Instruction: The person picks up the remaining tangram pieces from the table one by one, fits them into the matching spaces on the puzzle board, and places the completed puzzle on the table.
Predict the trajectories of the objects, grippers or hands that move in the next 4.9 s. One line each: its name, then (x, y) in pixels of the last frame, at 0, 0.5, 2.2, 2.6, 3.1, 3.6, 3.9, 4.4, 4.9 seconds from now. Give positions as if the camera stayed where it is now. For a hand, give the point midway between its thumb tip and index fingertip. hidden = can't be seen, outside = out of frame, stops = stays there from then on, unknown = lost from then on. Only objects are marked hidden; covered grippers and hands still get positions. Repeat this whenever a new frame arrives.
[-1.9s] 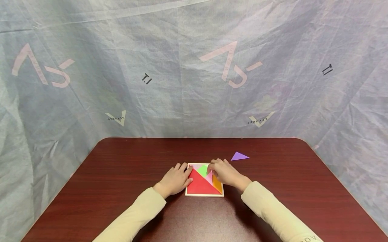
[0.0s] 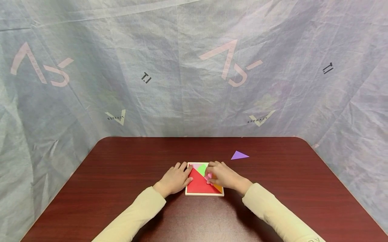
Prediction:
right hand: (207, 181) (208, 181) (214, 171) (223, 165) (231, 162) (237, 160) stops

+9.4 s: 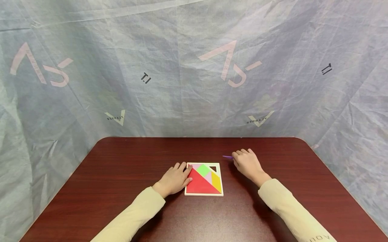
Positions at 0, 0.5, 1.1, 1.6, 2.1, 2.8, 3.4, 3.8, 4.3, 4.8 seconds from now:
purple triangle tangram piece: (229, 157) (223, 159) (216, 161) (212, 161) (210, 163) (210, 164) (211, 163) (210, 165) stops
right hand: (236, 159) (230, 161) (223, 163) (219, 164) (218, 166) (219, 166) (219, 165) (217, 167) (215, 169) (215, 170)

